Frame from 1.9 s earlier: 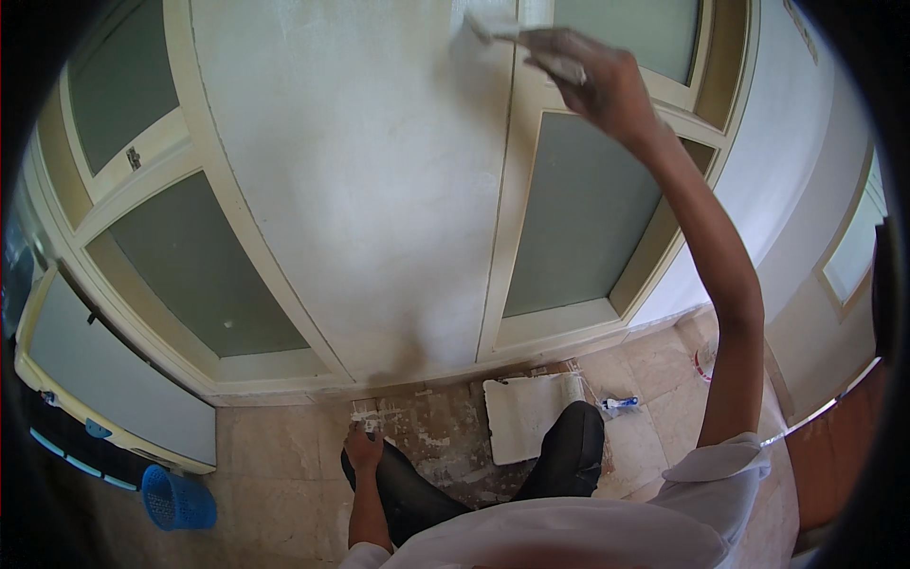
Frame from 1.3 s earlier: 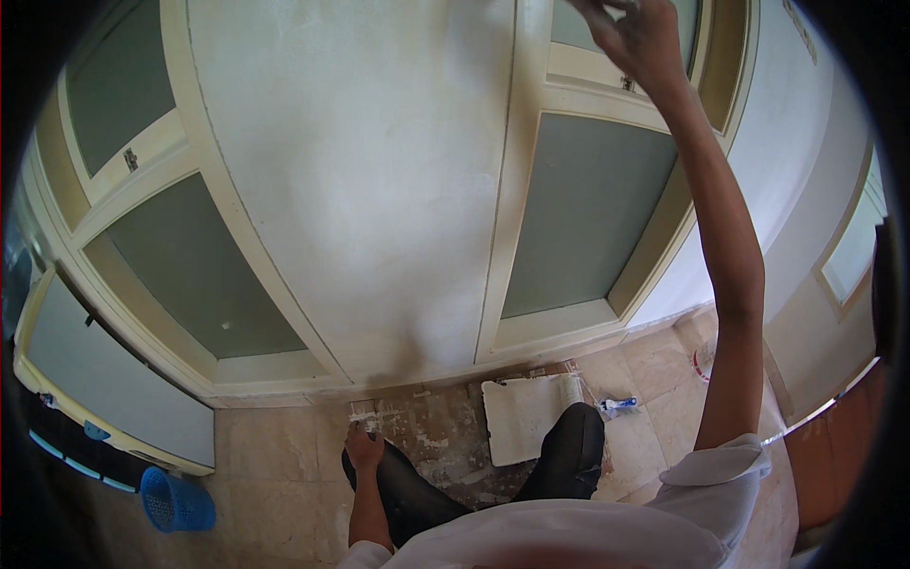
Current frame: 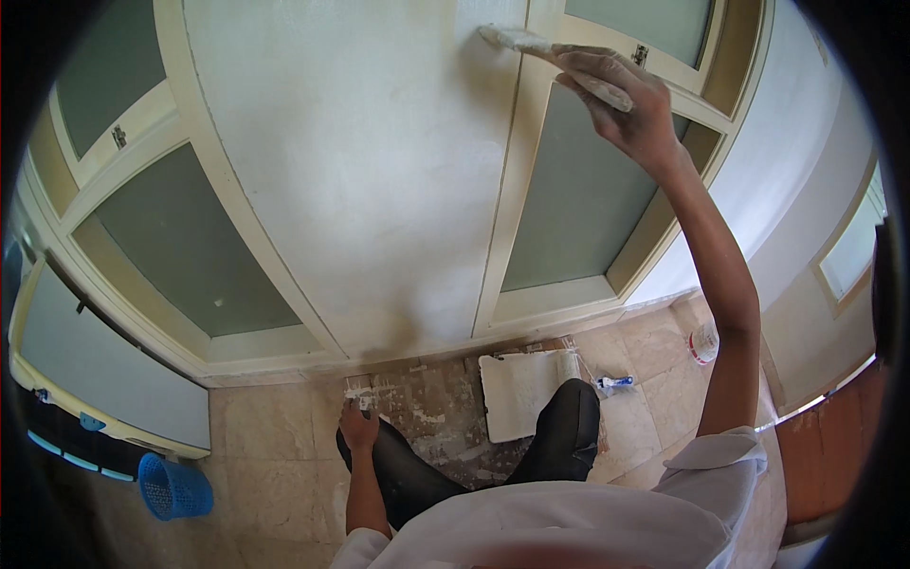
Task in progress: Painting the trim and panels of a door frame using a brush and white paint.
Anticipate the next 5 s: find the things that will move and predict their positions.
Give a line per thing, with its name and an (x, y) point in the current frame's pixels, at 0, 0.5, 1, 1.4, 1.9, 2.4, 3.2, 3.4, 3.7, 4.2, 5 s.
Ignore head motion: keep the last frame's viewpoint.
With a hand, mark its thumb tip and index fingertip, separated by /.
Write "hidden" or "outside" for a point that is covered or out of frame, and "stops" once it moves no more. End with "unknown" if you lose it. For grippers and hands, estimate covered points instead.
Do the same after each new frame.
wooden-handled paintbrush: (552, 55) (524, 94) (521, 159) (539, 138) (540, 140) outside (482, 26) (475, 68) (516, 30) outside hidden
right hand: (576, 96)/(558, 71) (560, 108)/(542, 84) (551, 188)/(525, 170) (561, 155)/(554, 145) (563, 153)/(561, 136) outside (499, 49)/(490, 26) (498, 94)/(488, 68) (535, 32)/(519, 25) outside outside

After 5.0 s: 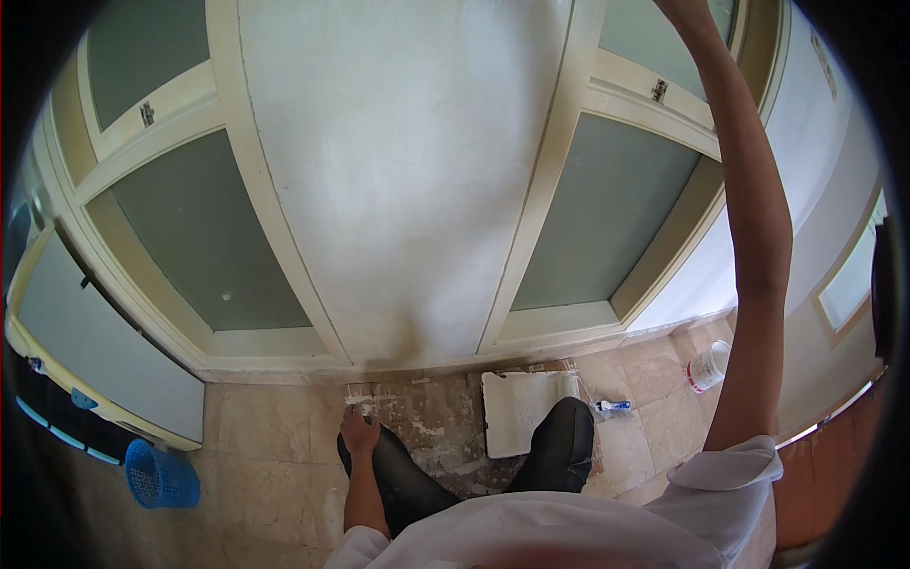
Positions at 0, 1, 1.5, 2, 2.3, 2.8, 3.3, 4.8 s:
wooden-handled paintbrush: hidden (453, 34) (436, 20) (417, 4) (401, 27) (378, 67) (352, 32) (537, 30)
right hand: outside (490, 80)/(456, 55) outside outside outside (396, 48)/(379, 33) (382, 50)/(354, 37) (558, 33)/(547, 12)

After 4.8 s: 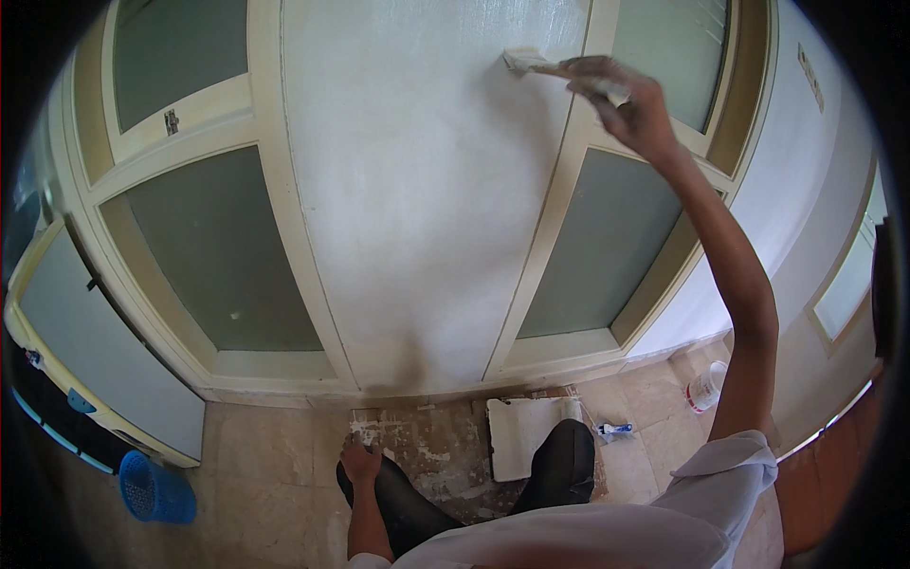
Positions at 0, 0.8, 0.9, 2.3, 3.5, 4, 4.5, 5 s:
wooden-handled paintbrush: (560, 73) hidden hidden hidden hidden (578, 143) (594, 92) (587, 130)
right hand: (578, 76)/(570, 56) outside outside outside outside (594, 169)/(582, 146) (605, 106)/(602, 88) (598, 150)/(589, 130)

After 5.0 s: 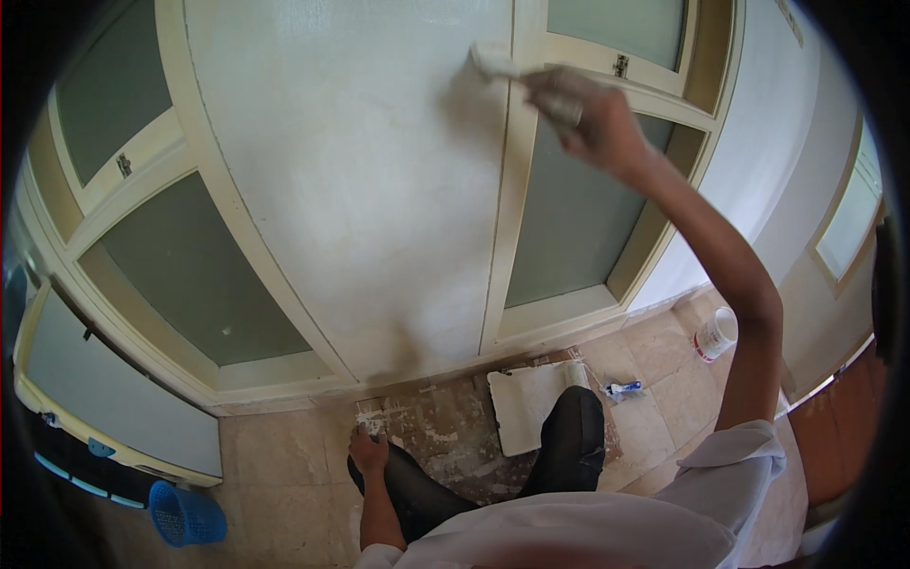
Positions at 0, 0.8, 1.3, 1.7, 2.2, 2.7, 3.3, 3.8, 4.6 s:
wooden-handled paintbrush: (523, 81) (505, 123) (482, 244) (506, 99) (508, 220) (523, 199) (534, 206) (536, 150) (499, 264)
right hand: (541, 101)/(525, 80) (537, 142)/(520, 131) (500, 276)/(479, 262) (515, 122)/(509, 106) (523, 241)/(522, 230) (528, 212)/(539, 205) (536, 211)/(547, 203) (538, 153)/(544, 146) (507, 274)/(513, 264)

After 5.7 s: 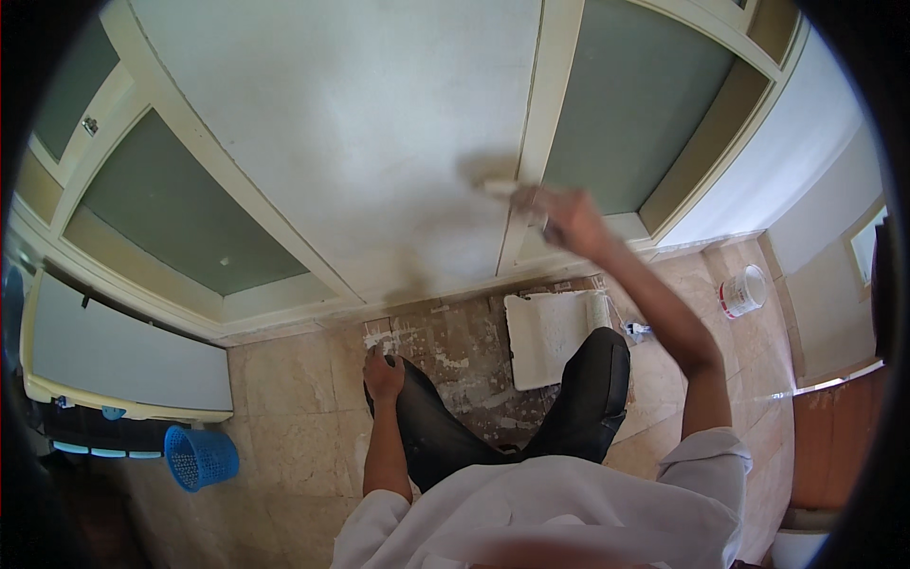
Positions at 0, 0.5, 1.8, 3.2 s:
wooden-handled paintbrush: (518, 195) (512, 219) (558, 295) (578, 343)
left hand: (394, 356)/(378, 344) (392, 360)/(373, 348) (402, 462)/(376, 446) (415, 367)/(405, 341)
right hand: (537, 222)/(511, 211) (527, 255)/(514, 243) (551, 290)/(556, 287) (596, 349)/(590, 348)

